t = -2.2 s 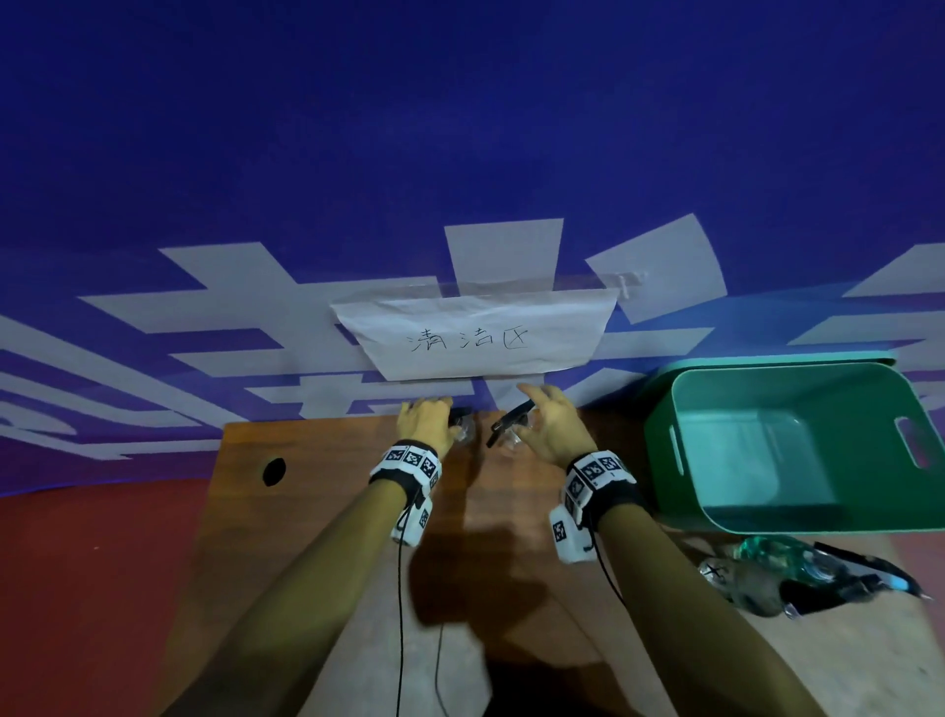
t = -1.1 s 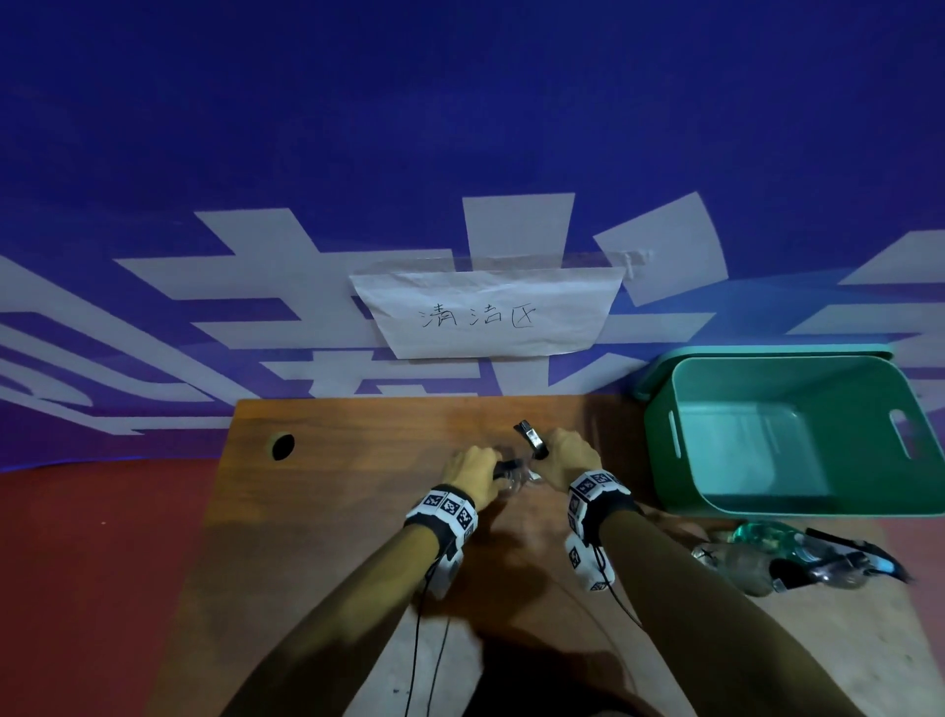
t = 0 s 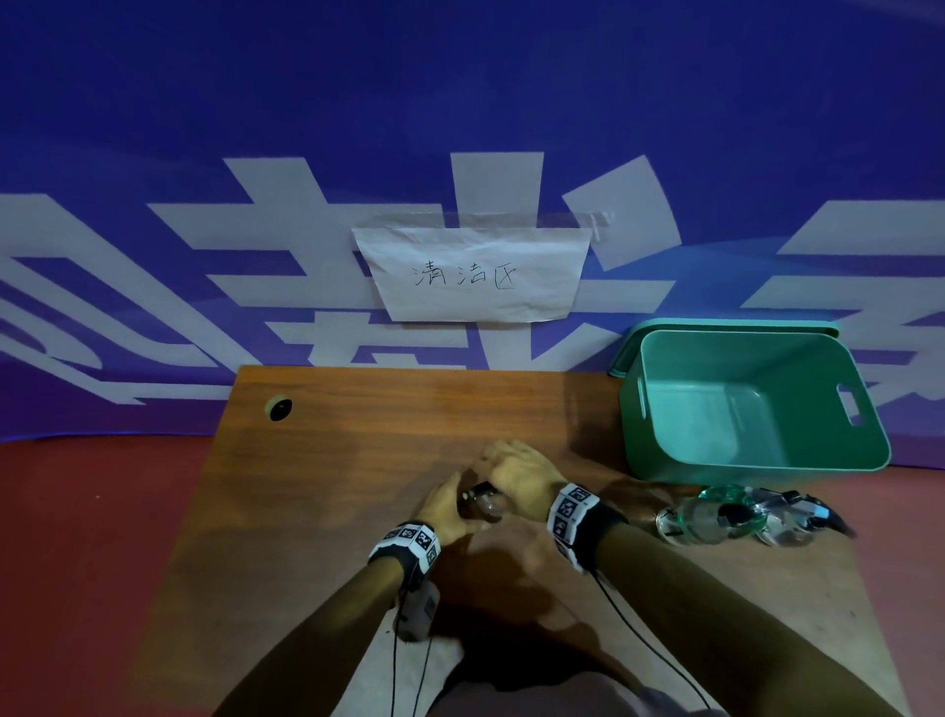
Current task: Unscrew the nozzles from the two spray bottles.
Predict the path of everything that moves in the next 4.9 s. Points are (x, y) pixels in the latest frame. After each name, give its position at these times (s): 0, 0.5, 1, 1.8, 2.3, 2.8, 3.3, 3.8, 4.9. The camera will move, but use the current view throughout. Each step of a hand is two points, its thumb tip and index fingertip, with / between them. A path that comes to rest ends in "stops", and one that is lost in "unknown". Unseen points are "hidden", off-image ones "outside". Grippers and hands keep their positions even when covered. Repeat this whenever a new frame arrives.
clear spray bottle with black nozzle: hidden hidden hidden (603, 493) (603, 493) (590, 506) (578, 518) (570, 500) (573, 507)
left hand: (492, 528)/(471, 484) (492, 520)/(497, 486) (511, 512)/(505, 474) (506, 517)/(498, 483) (505, 518)/(499, 482) (504, 521)/(490, 469) (474, 552)/(445, 504) (529, 567)/(514, 542) (571, 533)/(554, 506)
right hand: (487, 498)/(478, 470) (489, 498)/(503, 485) (514, 489)/(520, 486) (510, 493)/(509, 474) (505, 495)/(512, 482) (566, 493)/(573, 450) (578, 525)/(584, 519) (568, 497)/(564, 462) (573, 506)/(576, 486)

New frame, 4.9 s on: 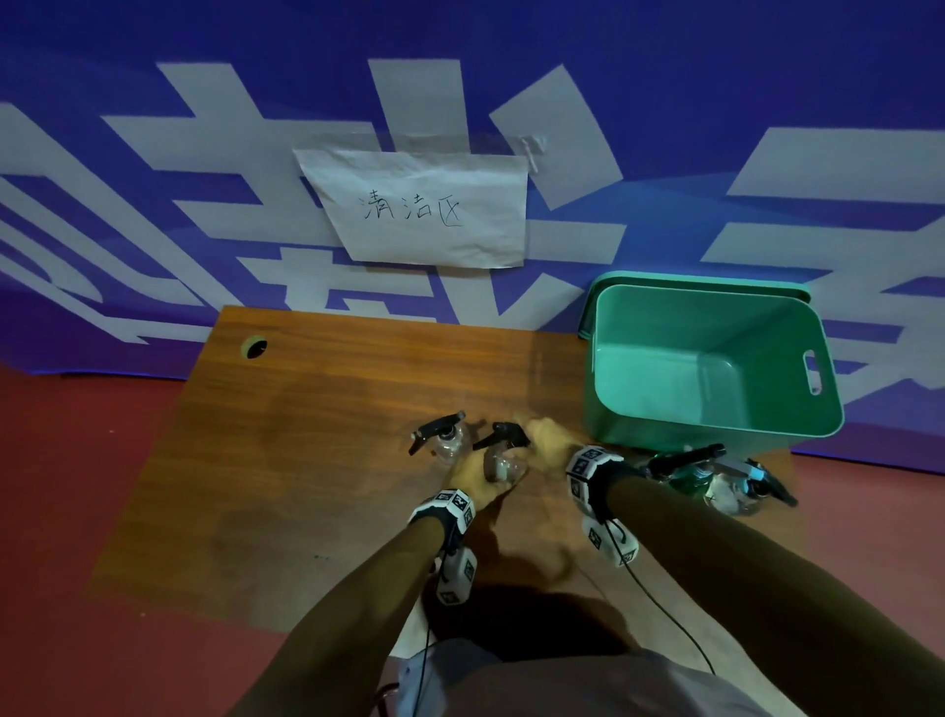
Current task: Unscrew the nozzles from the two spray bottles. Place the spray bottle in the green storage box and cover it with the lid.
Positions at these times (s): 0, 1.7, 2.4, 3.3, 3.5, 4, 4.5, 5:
clear spray bottle with black nozzle: (446, 438) (446, 438) (446, 438) (431, 494) (433, 464) (455, 431) (611, 367) (684, 381)
clear spray bottle with black nozzle: (505, 451) (509, 449) (507, 441) (504, 446) (500, 444) (502, 426) (715, 343) (815, 374)
left hand: (512, 482)/(501, 457) (512, 456)/(507, 448) (480, 494)/(477, 475) (424, 464)/(449, 409) (426, 466)/(440, 447) (458, 411)/(464, 395) (611, 343)/(608, 313) (696, 364)/(697, 351)
right hand: (508, 452)/(516, 435) (501, 454)/(534, 458) (507, 441)/(528, 448) (504, 444)/(518, 432) (502, 440)/(516, 432) (507, 424)/(526, 425) (724, 338)/(733, 348) (817, 359)/(813, 361)

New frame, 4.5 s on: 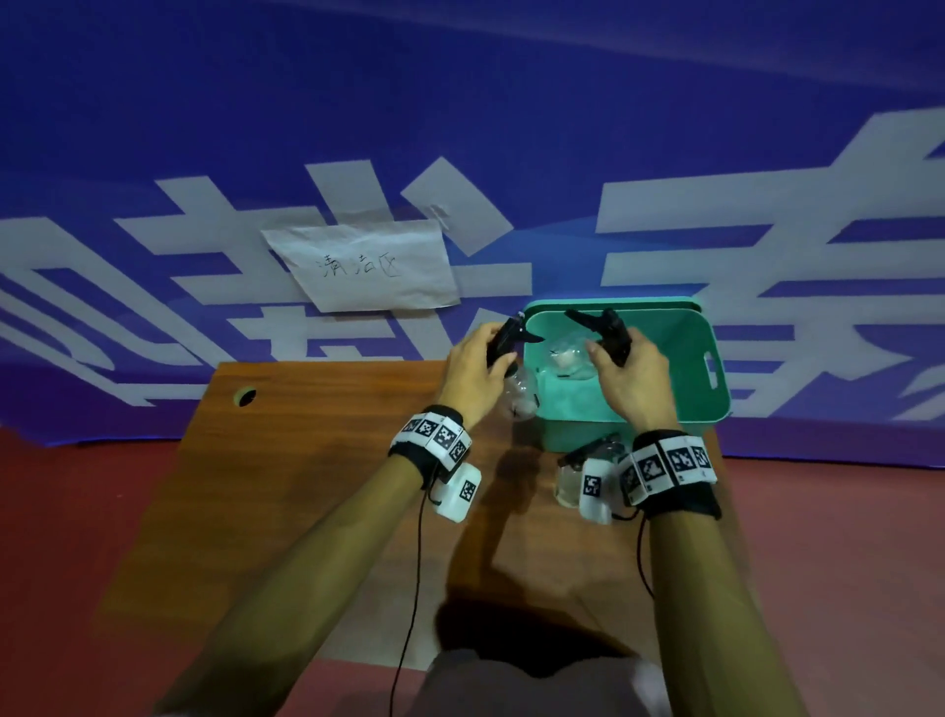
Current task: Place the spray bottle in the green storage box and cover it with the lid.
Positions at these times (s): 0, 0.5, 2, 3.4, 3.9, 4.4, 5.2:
clear spray bottle with black nozzle: (517, 375) (583, 384) (584, 395) (575, 397) stops
clear spray bottle with black nozzle: (582, 346) (669, 367) (643, 396) stops
green box lid: (613, 303) (613, 303) (613, 303) (613, 303) (601, 305) (611, 291) (642, 258)
left hand: (510, 355)/(506, 332) (591, 368)/(590, 357) (579, 387)/(582, 383) (568, 316)/(556, 303) (531, 301)/(530, 306) (524, 295)/(536, 293) (538, 253)/(549, 268)
right hand: (593, 342)/(607, 350) (683, 354)/(684, 356) (655, 389)/(652, 389) (681, 312)/(678, 322) (683, 299)/(673, 309) (682, 287)/(682, 285) (758, 228)/(755, 234)

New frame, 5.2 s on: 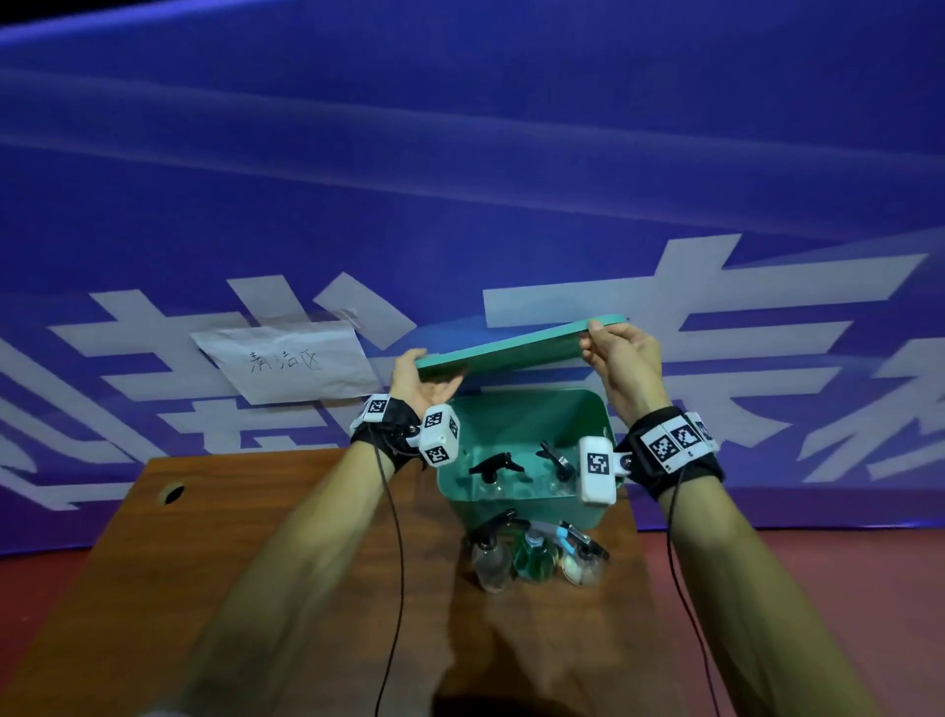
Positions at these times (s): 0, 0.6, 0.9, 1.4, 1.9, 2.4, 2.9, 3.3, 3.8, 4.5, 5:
green box lid: (520, 349) (518, 420) (518, 422) (522, 431) (526, 431) (529, 430) (528, 433) (533, 430) (530, 430) (527, 443) (529, 438)
left hand: (432, 348)/(446, 359) (437, 450)/(435, 478) (442, 473)/(436, 469) (452, 486)/(435, 469) (454, 487)/(449, 491) (456, 485)/(449, 490) (456, 491)/(442, 481) (456, 477)/(438, 472) (459, 471)/(435, 470) (457, 474)/(442, 474) (461, 472)/(444, 470)
right hand: (594, 325)/(593, 329) (595, 440)/(603, 461) (583, 467)/(616, 464) (601, 459)/(624, 467) (607, 461)/(627, 472) (612, 464)/(629, 474) (617, 465)/(630, 474) (626, 465)/(634, 474) (624, 463)/(630, 472) (613, 459)/(627, 476) (616, 442)/(629, 455)

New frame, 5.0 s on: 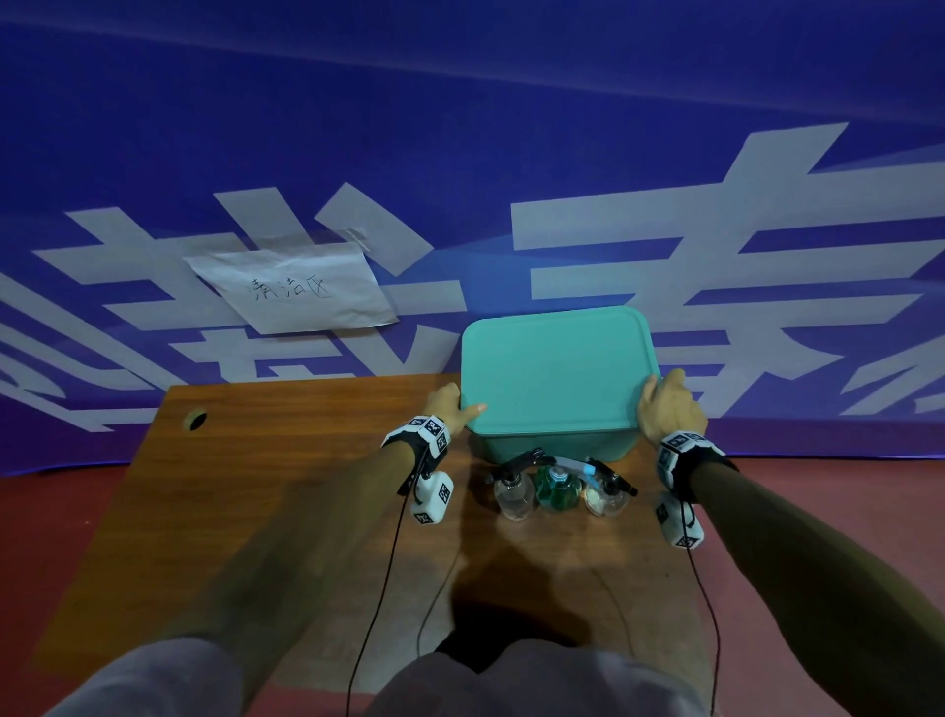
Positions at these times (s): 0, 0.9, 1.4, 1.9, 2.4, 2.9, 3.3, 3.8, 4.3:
left hand: (484, 407)/(465, 405) (482, 407)/(468, 402) (484, 393)/(469, 383) (489, 326)/(475, 342) (483, 330)/(472, 336) unknown
right hand: (653, 379)/(667, 392) (639, 367)/(655, 373) (638, 357)/(650, 375) (638, 357)/(647, 371) (639, 363)/(649, 340) (621, 318)/(627, 327) (620, 316)/(622, 331) (606, 323)/(612, 329) (607, 315)/(630, 328)

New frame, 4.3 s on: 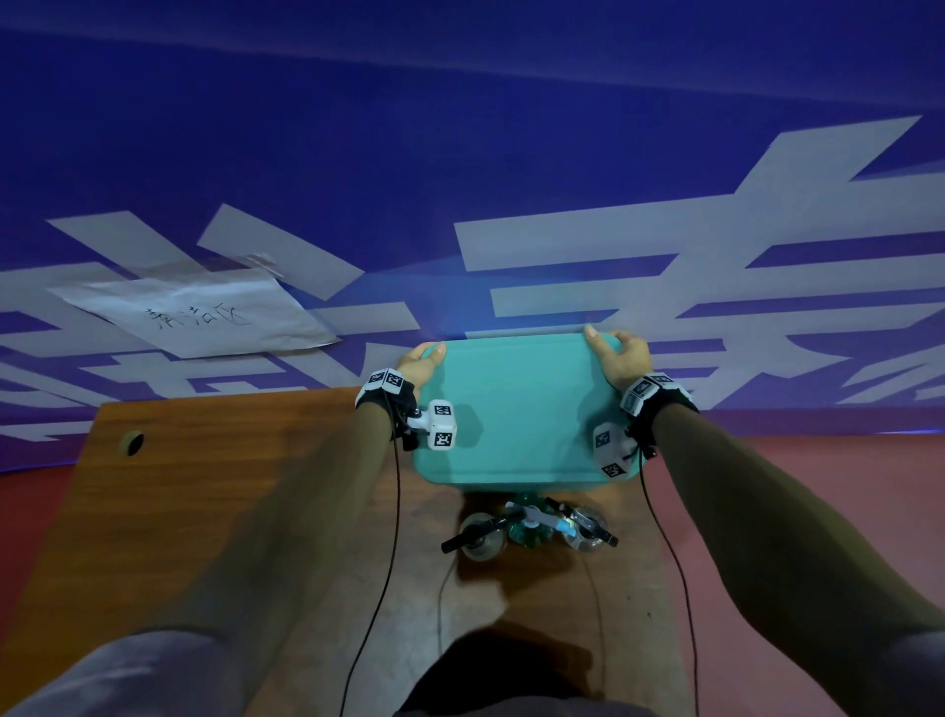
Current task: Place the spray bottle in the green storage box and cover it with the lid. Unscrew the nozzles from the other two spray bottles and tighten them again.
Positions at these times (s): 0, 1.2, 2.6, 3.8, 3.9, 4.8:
smoky spray bottle with black nozzle: (481, 537) (481, 537) (461, 548) (227, 429) (224, 418) (223, 399)
green spray bottle: (529, 525) (529, 525) (523, 550) (277, 424) (269, 409) (245, 404)
left hand: (445, 347)/(440, 349) (452, 411)/(439, 416) (449, 545)/(431, 534) (207, 407)/(196, 408) (202, 397)/(195, 398) (214, 387)/(201, 366)
right hand: (587, 329)/(614, 337) (593, 384)/(624, 404) (540, 533)/(524, 505) (284, 411)/(285, 397) (282, 395)/(280, 383) (272, 388)/(278, 370)

